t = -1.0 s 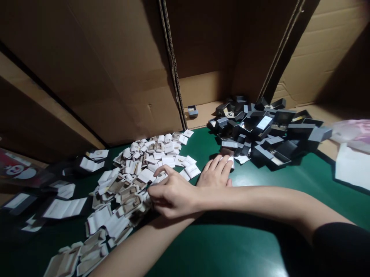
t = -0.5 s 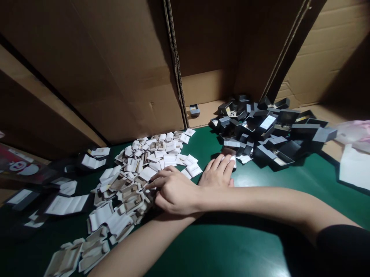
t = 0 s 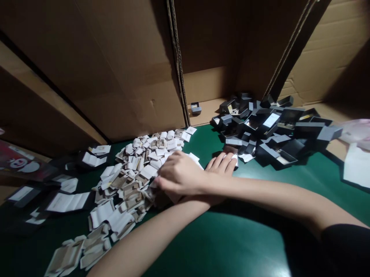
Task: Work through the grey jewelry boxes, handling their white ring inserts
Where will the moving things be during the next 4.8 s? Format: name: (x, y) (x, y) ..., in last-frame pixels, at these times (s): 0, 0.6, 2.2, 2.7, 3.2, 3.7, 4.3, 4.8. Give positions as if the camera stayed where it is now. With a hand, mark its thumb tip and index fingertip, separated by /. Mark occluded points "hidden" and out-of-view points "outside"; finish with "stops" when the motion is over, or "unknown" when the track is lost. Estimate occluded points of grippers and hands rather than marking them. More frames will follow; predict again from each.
white ring insert: hidden (192, 148) (207, 131) (205, 128) (205, 142) (205, 148) (207, 151) (208, 153)
right hand: (156, 180)/(164, 181) (193, 155)/(191, 153) (216, 131)/(202, 129) (207, 125)/(201, 124) (213, 142)/(211, 141) (211, 147)/(207, 142) (212, 147)/(208, 147) (213, 149)/(206, 150)

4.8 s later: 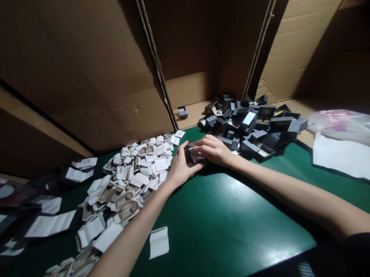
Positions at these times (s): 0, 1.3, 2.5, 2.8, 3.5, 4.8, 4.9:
grey jewelry box: (194, 155) (195, 155) (197, 163) (197, 161) (194, 161) (198, 157) (197, 158)
white ring insert: (197, 155) (197, 154) (199, 163) (197, 160) (196, 160) (197, 155) (196, 156)
left hand: (202, 164)/(187, 142) (203, 163)/(188, 141) (193, 156)/(190, 146) (194, 157)/(189, 145) (194, 156)/(191, 144) stops
right hand: (200, 151)/(194, 152) (200, 148)/(196, 147) (197, 154)/(190, 151) (196, 156)/(191, 146) (195, 157)/(191, 147) (199, 156)/(194, 145) (198, 156)/(195, 145)

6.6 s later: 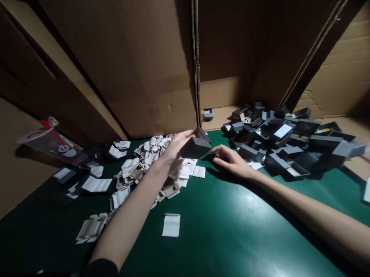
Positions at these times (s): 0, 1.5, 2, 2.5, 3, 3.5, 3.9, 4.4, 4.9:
grey jewelry box: (195, 145) (112, 142) hidden hidden hidden hidden hidden hidden hidden
grey jewelry box: (247, 152) (247, 152) (247, 152) (247, 152) (247, 152) (245, 151) (243, 151) (216, 152) (214, 154)
left hand: (198, 134)/(206, 133) (115, 143)/(109, 137) unknown
right hand: (215, 159)/(212, 154) (212, 165)/(212, 168) (213, 166)/(211, 168) (212, 167)/(212, 169) (213, 166)/(211, 169) (231, 152)/(230, 145) (243, 154)/(250, 155) (214, 169)/(209, 164) (216, 170)/(209, 166)

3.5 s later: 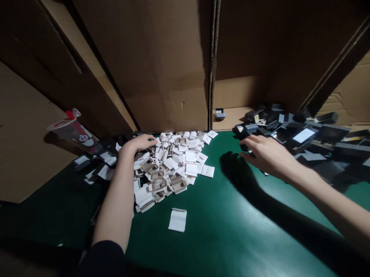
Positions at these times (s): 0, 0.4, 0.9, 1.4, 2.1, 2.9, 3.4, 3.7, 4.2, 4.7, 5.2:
grey jewelry box: (257, 155) (255, 153) (226, 152) (225, 153) (223, 153) (224, 149) (222, 155) (229, 153) stops
white ring insert: hidden hidden hidden hidden (206, 152) (223, 157) (240, 153) (232, 154) (230, 155) (229, 157) (227, 155)
left hand: (158, 143)/(157, 143) (162, 144)/(158, 137) (169, 139)/(163, 126) (194, 154)/(196, 151) (203, 152)/(214, 155) (221, 151)/(216, 157) (210, 160)/(217, 149) (225, 168)/(223, 143) stops
right hand: (243, 153)/(242, 146) (255, 156)/(263, 157) (223, 169)/(218, 163) (225, 169)/(218, 165) (230, 161)/(226, 160) (230, 163)/(228, 153) (245, 150)/(245, 147) (240, 157)/(231, 154) (241, 155)/(235, 155) (245, 161)/(238, 161) (240, 158)/(230, 158)

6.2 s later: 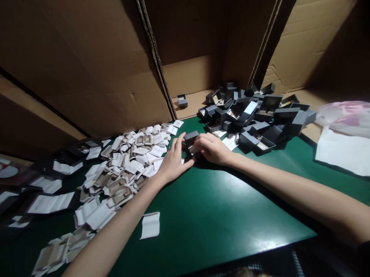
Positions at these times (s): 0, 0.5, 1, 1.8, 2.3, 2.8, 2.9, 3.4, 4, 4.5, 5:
grey jewelry box: (193, 142) (192, 142) (192, 143) (191, 142) (190, 144) (190, 146) (189, 146) (190, 141) (193, 146) (197, 154) (200, 155)
white ring insert: hidden hidden hidden hidden hidden hidden hidden (188, 156) (194, 149) (195, 151) (198, 153)
left hand: (193, 159)/(186, 134) (193, 159)/(186, 133) (194, 159)/(187, 133) (192, 158)/(184, 133) (173, 156)/(178, 150) (167, 151)/(175, 142) (166, 149)/(176, 138) (187, 152)/(188, 139) (196, 166)/(191, 135) (200, 167)/(192, 138) (201, 169)/(193, 143)
right hand: (205, 148)/(197, 149) (200, 148)/(194, 151) (199, 147)/(196, 151) (207, 150)/(194, 151) (206, 151)/(192, 152) (205, 152)/(194, 155) (206, 149)/(196, 152) (194, 158)/(192, 150) (198, 146)/(198, 146) (199, 144)/(197, 143) (199, 146)/(195, 139)

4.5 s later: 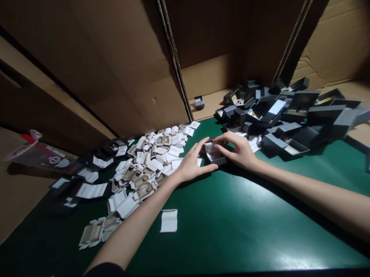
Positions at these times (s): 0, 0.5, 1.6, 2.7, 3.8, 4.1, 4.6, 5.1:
grey jewelry box: (214, 154) (217, 156) (220, 156) (212, 144) stops
left hand: (218, 167)/(209, 138) (218, 170)/(211, 143) (220, 168)/(215, 153) (180, 160)/(179, 163) (178, 151)/(179, 148) (181, 150)/(185, 140) (183, 149)/(185, 149) (184, 155)/(192, 148)
right hand: (218, 145)/(215, 144) (217, 147)/(213, 139) (219, 142)/(215, 141) (211, 159)/(213, 159) (214, 158)/(217, 161) (214, 161)/(218, 164) stops

